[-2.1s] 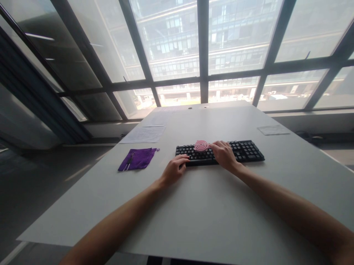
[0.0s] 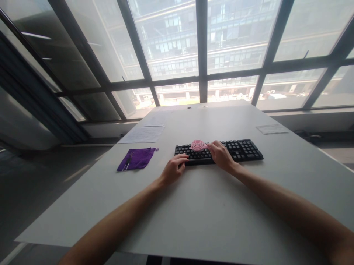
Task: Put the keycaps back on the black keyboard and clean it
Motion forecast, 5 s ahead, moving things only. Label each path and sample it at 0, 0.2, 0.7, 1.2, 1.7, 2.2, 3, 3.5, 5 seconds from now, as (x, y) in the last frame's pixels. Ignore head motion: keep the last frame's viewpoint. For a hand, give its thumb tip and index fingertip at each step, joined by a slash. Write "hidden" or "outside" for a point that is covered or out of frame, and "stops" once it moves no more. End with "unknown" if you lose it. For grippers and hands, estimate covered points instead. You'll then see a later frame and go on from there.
left hand: (184, 163)/(190, 162) (184, 163)/(190, 162) (184, 163)/(190, 162) (184, 164)/(190, 162) (184, 163)/(190, 162) (184, 163)/(190, 161) (197, 159)/(201, 150) (194, 160)/(201, 151) (195, 162)/(201, 151)

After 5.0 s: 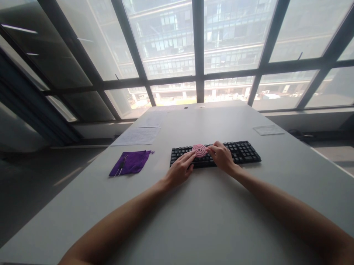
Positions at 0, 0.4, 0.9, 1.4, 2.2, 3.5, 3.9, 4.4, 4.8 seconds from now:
pink spiral brush: (200, 150) (200, 150) (198, 147) (198, 147) (197, 152) (202, 147) (203, 149) (204, 158) (203, 155)
right hand: (207, 149)/(207, 151) (207, 148)/(208, 151) (206, 150)/(205, 150) (206, 151)/(205, 151) (205, 153)/(205, 152) (210, 146)/(211, 150) (211, 151)/(210, 151) (214, 158)/(210, 156) (215, 156)/(211, 155)

